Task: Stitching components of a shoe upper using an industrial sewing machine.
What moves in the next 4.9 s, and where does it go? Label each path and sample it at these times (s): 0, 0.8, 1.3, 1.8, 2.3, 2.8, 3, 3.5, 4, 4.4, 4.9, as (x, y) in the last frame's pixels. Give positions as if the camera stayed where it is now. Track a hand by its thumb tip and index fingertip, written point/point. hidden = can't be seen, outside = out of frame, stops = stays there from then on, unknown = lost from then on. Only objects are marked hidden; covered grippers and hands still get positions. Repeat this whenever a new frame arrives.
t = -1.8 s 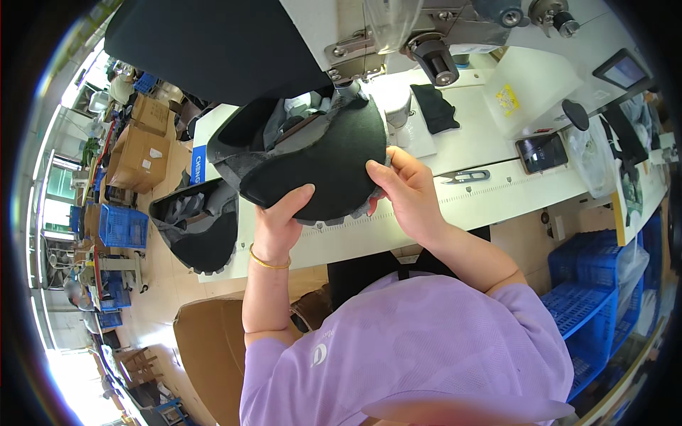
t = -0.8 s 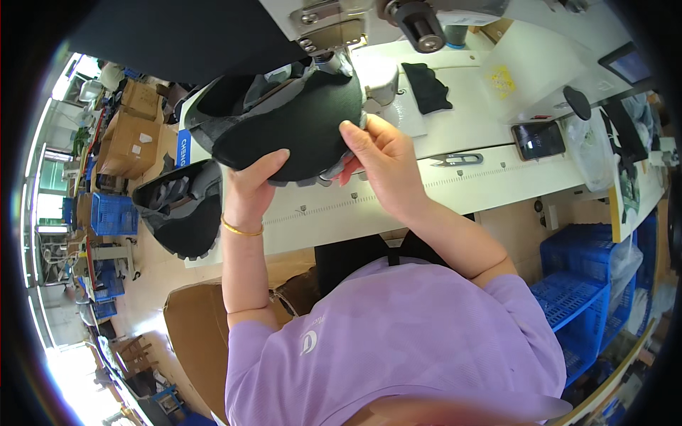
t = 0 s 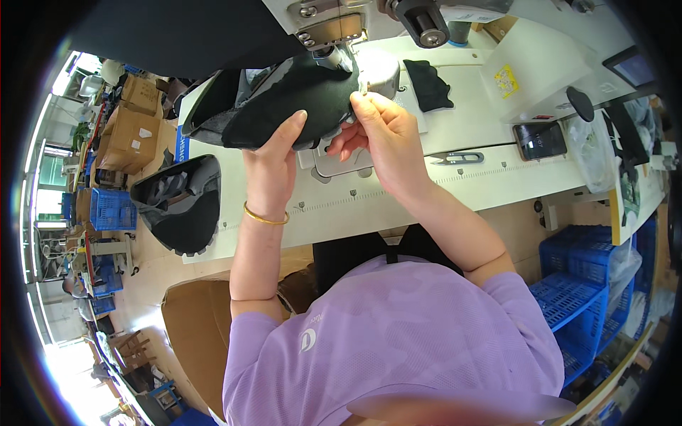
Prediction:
black and grey shoe upper: (275, 100) (271, 120) (280, 123) (282, 127) (286, 137) (284, 129) (281, 132) (277, 128) (274, 120) (249, 92) (168, 41)
left hand: (299, 117)/(294, 96) (334, 100)/(337, 93) (395, 219)/(394, 190) (227, 77)/(235, 75) (215, 103)/(220, 106) (206, 109)/(208, 111) (202, 111)/(204, 115) (199, 103)/(203, 106) (205, 106)/(210, 102) (189, 92)/(192, 84) (131, 39)/(134, 43)
right hand: (357, 98)/(342, 121) (365, 94)/(351, 111) (367, 102)/(348, 112) (333, 126)/(324, 142) (354, 110)/(334, 121) (354, 113)/(346, 131) (360, 104)/(340, 110) (363, 100)/(359, 127) (356, 111)/(363, 131) (353, 126)/(339, 108) (335, 187)/(326, 183)

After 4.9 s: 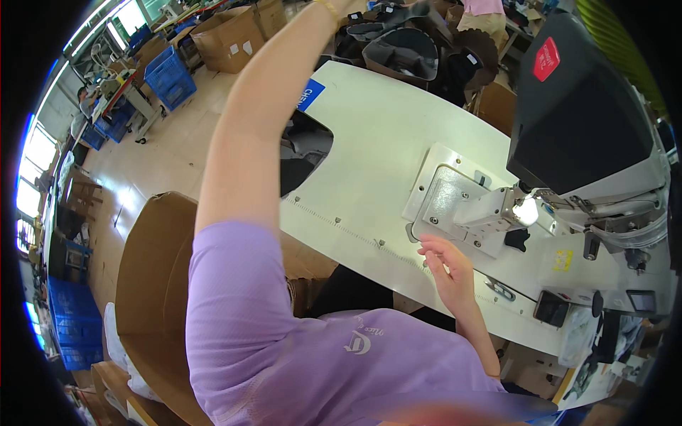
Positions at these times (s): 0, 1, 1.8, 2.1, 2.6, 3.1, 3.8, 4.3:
black and grey shoe upper: (303, 147) (292, 154) (401, 195) (424, 193) (431, 184) (436, 183) (427, 186) (430, 185)
left hand: outside (241, 104)/(250, 88) (390, 245)/(397, 225) (418, 236)/(430, 217) (430, 211)/(441, 192) (431, 204)/(442, 178) (428, 208)/(439, 184) (426, 203)/(438, 183)
right hand: (429, 254)/(424, 246) (381, 241)/(378, 232) (448, 240)/(442, 227) (477, 255)/(467, 253) (486, 241)/(475, 241) (485, 238)/(474, 242) (480, 239)/(470, 236) (478, 237)/(468, 237)

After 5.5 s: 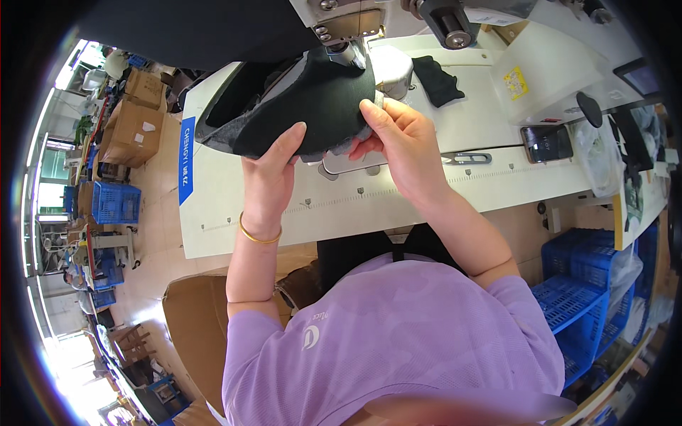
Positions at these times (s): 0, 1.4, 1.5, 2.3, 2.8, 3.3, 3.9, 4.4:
black and grey shoe upper: (290, 104) (289, 130) (289, 128) (294, 133) (294, 125) (293, 115) (293, 109) (195, 31)
left hand: (301, 129)/(298, 105) (394, 189)/(384, 166) (342, 259)/(352, 265) (219, 108)/(213, 95) (215, 106)/(208, 96) (213, 101)/(204, 95) (234, 106)/(232, 95) (131, 40)/(150, 34)
right hand: (367, 103)/(352, 119) (384, 100)/(366, 101) (370, 115)/(353, 116) (369, 113)/(348, 110) (360, 128)/(359, 140) (366, 116)/(376, 135) (384, 119)/(384, 99) (354, 154)/(340, 149)

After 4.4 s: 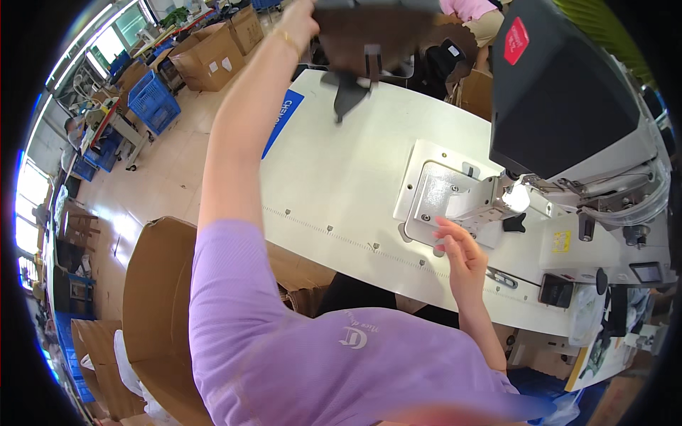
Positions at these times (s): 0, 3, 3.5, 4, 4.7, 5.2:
dark shoe upper with white panel: hidden (295, 326) (199, 255) (356, 274) (415, 273) (408, 288)
small black fabric piece: (515, 223) (515, 223) (515, 223) (515, 223) (516, 222) (473, 259)
left hand: outside (281, 339)/(278, 341) (224, 303)/(220, 309) (323, 248)/(336, 210) (396, 233)/(406, 195) (450, 264)/(464, 245)
right hand: (450, 238)/(441, 227) (251, 208)/(237, 194) (221, 233)/(220, 219) (388, 249)/(381, 224) (520, 214)/(525, 213) (486, 259)/(492, 240)

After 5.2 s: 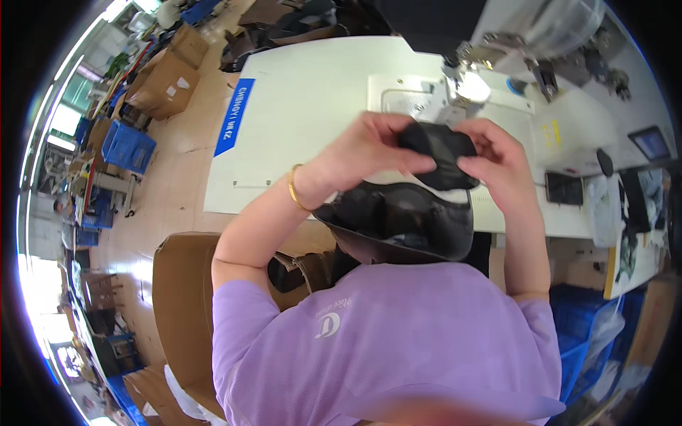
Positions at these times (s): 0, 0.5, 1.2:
small black fabric piece: (439, 154) (425, 139) (327, 188)
left hand: (421, 170)/(430, 148) (386, 118)/(393, 104) (378, 150)/(371, 138)
right hand: (460, 156)/(460, 136) (454, 123)/(452, 121) (383, 156)/(373, 142)

